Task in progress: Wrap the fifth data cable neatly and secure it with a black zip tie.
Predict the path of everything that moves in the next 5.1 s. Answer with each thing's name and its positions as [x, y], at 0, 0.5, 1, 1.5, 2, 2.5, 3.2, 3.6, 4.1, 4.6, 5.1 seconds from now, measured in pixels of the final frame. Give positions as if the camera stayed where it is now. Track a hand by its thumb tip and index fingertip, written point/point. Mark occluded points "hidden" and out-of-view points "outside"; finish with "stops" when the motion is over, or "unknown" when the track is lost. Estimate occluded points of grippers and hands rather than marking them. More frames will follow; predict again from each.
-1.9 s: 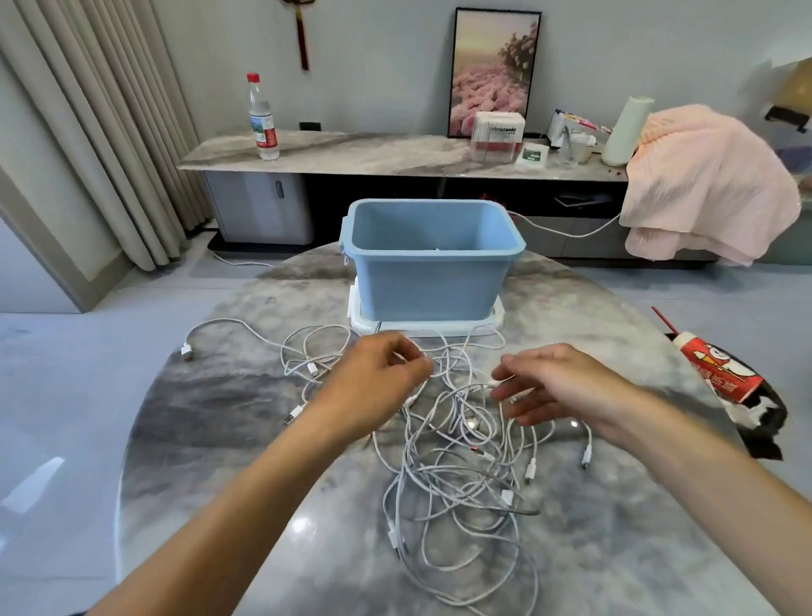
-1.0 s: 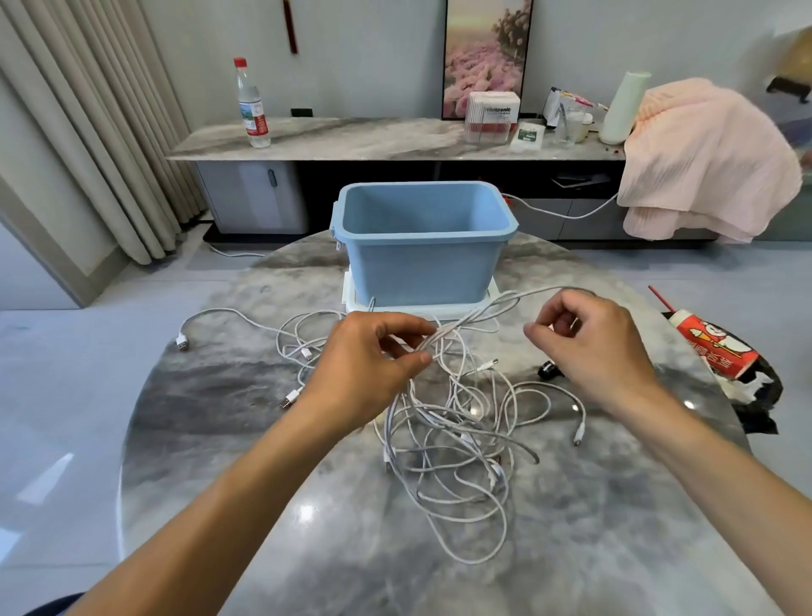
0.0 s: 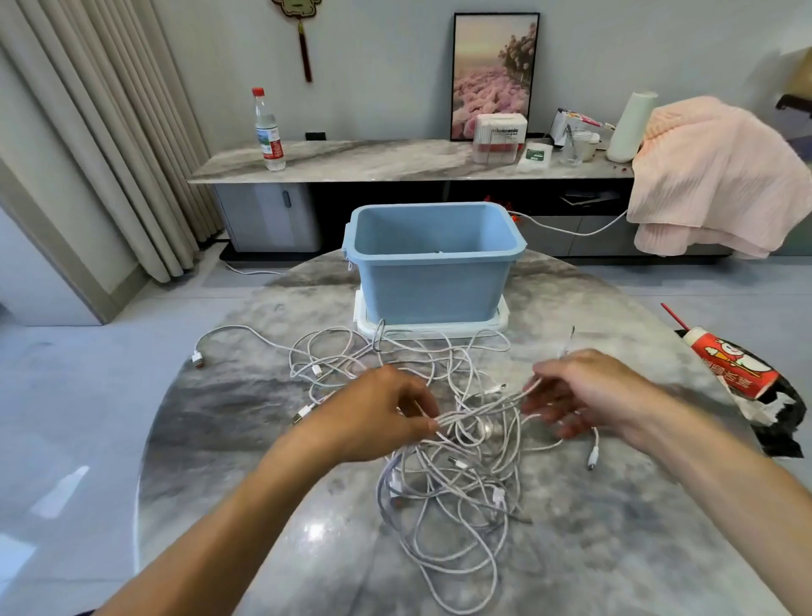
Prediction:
white data cable: [476, 409] [419, 385] [468, 270] [444, 310] [468, 245] [456, 344] [467, 273] [444, 325] [414, 399] [487, 316] [483, 335]
left hand: [437, 419]/[438, 414] [423, 423]/[422, 402] [425, 427]/[424, 409] [424, 320]/[407, 336] [370, 284]/[346, 338] [463, 345]/[410, 370] [378, 309]/[399, 295] [320, 275]/[303, 239] [429, 356]/[456, 359] [433, 342]/[425, 356] [407, 319]/[379, 359]
right hand: [529, 368]/[524, 401] [419, 358]/[414, 340] [523, 206]/[500, 235] [503, 307]/[542, 343] [604, 259]/[607, 295] [459, 329]/[455, 304] [565, 250]/[561, 282] [569, 313]/[576, 345] [491, 351]/[458, 292] [561, 257]/[549, 271] [585, 333]/[568, 329]

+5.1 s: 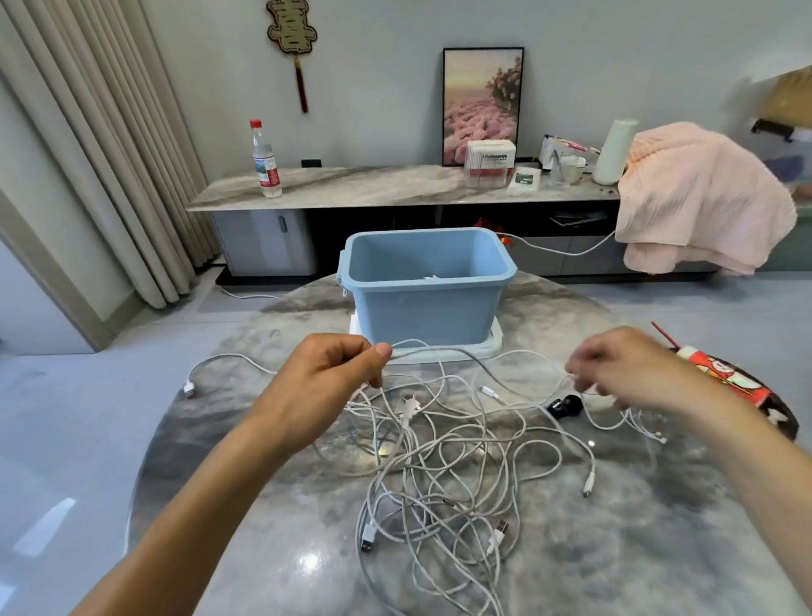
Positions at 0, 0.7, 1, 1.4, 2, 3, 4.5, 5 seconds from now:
white data cable: [476, 362] [497, 304] [412, 339] [390, 369] [383, 348] [404, 349] [367, 341] [402, 348]
left hand: [400, 349]/[373, 390] [415, 342]/[394, 390] [343, 307]/[349, 302] [378, 342]/[396, 365] [383, 328]/[402, 316] [396, 330]/[434, 328] [356, 325]/[378, 307] [406, 348]/[424, 361]
right hand: [576, 357]/[559, 353] [604, 248]/[587, 275] [467, 395]/[466, 412] [432, 366]/[451, 383] [393, 406]/[396, 418] [433, 348]/[418, 372] [387, 423]/[368, 436] [405, 386]/[429, 396]

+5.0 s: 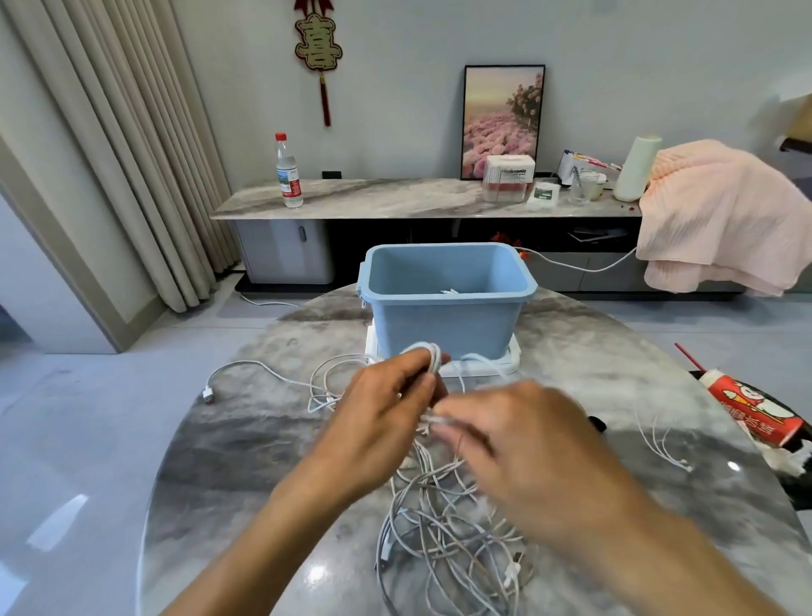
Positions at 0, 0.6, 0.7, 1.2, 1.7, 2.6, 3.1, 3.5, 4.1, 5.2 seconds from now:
white data cable: [426, 366] [433, 352] [384, 334] [431, 376] [380, 329] [285, 307] [274, 311] [408, 364] [403, 355] [407, 340]
left hand: [429, 366]/[446, 379] [412, 336]/[452, 347] [362, 313]/[401, 302] [447, 382]/[421, 396] [382, 334]/[359, 358] [272, 305]/[257, 331] [271, 310]/[261, 340] [409, 353]/[414, 384] [387, 339]/[412, 329] [415, 356]/[427, 345]
right hand: [430, 406]/[453, 416] [466, 370]/[461, 407] [431, 403]/[428, 437] [479, 406]/[495, 399] [502, 368]/[531, 357] [585, 364]/[595, 384] [660, 324]/[673, 347] [462, 384]/[456, 342] [436, 391]/[432, 419] [418, 448]/[442, 463]

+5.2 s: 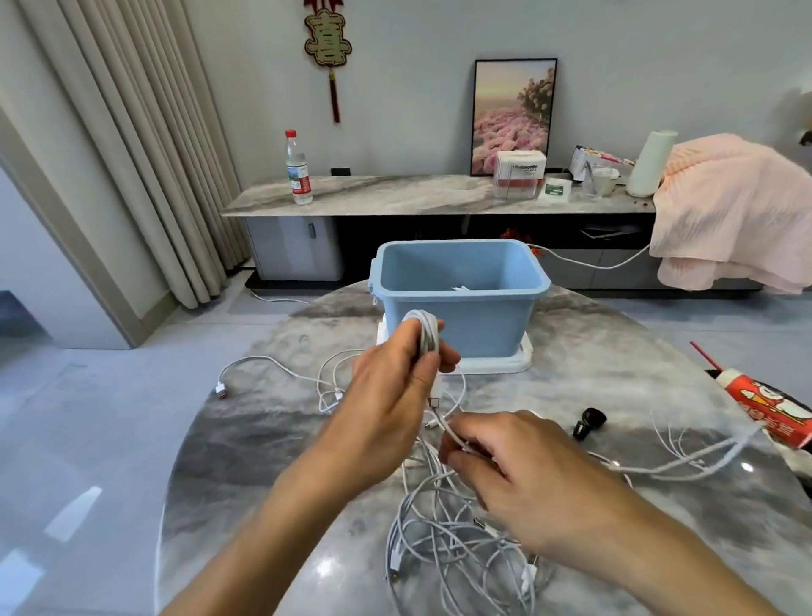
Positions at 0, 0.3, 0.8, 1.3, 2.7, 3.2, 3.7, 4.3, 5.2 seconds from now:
white data cable: [424, 337] [445, 363] [400, 340] [314, 361] [432, 349] [482, 390] [456, 387] [398, 328] [468, 381]
left hand: [431, 352]/[443, 342] [453, 371]/[457, 373] [394, 336]/[409, 353] [343, 368]/[307, 374] [434, 347]/[450, 339] [462, 354]/[496, 391] [464, 359]/[480, 390] [408, 338]/[413, 359] [459, 363]/[493, 385]
right hand: [435, 444]/[460, 460] [451, 432]/[488, 455] [625, 365]/[569, 312] [682, 343]/[667, 337] [426, 425]/[426, 445] [526, 339]/[535, 379] [577, 278]/[546, 312] [413, 425]/[419, 459] [521, 313]/[516, 330]

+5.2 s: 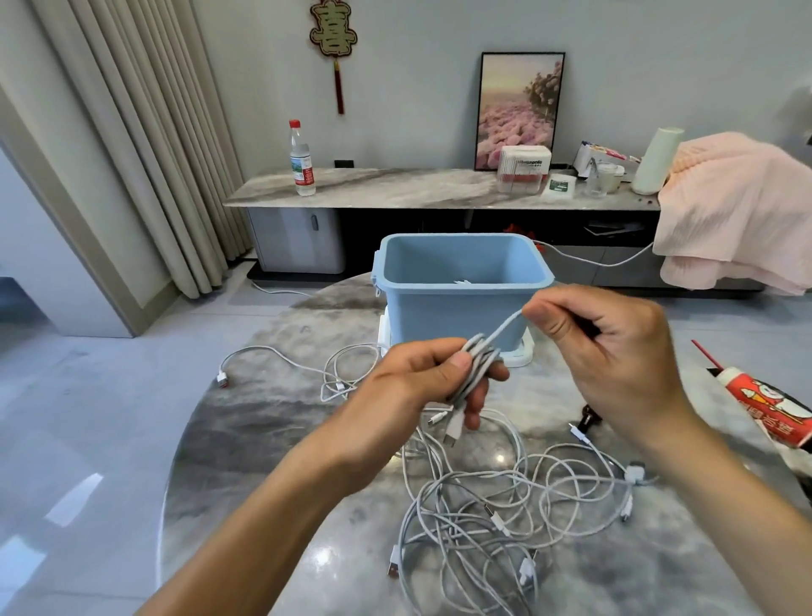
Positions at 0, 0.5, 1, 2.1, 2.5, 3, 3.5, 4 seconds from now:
white data cable: [472, 372] [402, 318] [462, 360] [439, 355] [409, 327] [428, 341] [449, 364] [440, 375]
left hand: [463, 354]/[497, 376] [399, 314]/[421, 306] [450, 336]/[478, 358] [433, 341]/[452, 379] [385, 298]/[420, 306] [434, 345]/[444, 363] [450, 377]/[464, 368] [435, 373]/[452, 374]
right hand: [526, 305]/[520, 323] [408, 444]/[410, 464] [497, 342]/[486, 376] [543, 276]/[538, 294] [450, 374]/[435, 402] [416, 393]/[430, 399] [496, 333]/[475, 330] [466, 372]/[460, 342]

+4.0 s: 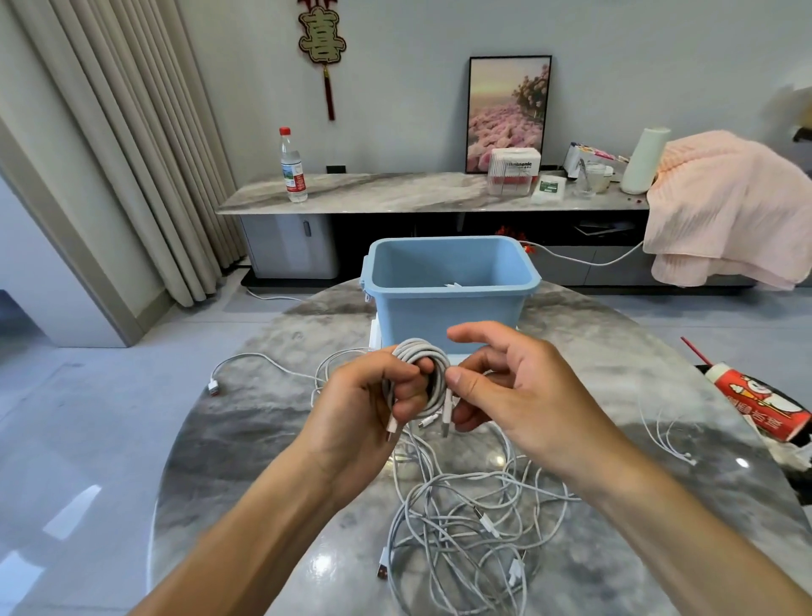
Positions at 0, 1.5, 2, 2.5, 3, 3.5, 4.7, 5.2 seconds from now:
white data cable: [420, 378] [404, 405] [421, 392] [426, 391] [430, 393] [439, 407] [416, 393] [403, 381]
black cable tie strap: [573, 416] [573, 416] [573, 416] [573, 416] [575, 412] [576, 410] [432, 375] [428, 378]
left hand: [414, 377]/[430, 377] [396, 353]/[392, 385] [423, 337]/[459, 353] [444, 357]/[459, 359] [441, 350]/[452, 367] [441, 349]/[458, 381] [450, 392]/[447, 368] [437, 393]/[433, 360]
right hand: [446, 375]/[441, 345] [415, 397]/[397, 397] [438, 375]/[417, 378] [446, 373]/[450, 358] [493, 355]/[502, 378] [557, 418]/[576, 440] [483, 346]/[461, 357] [435, 403]/[435, 382]

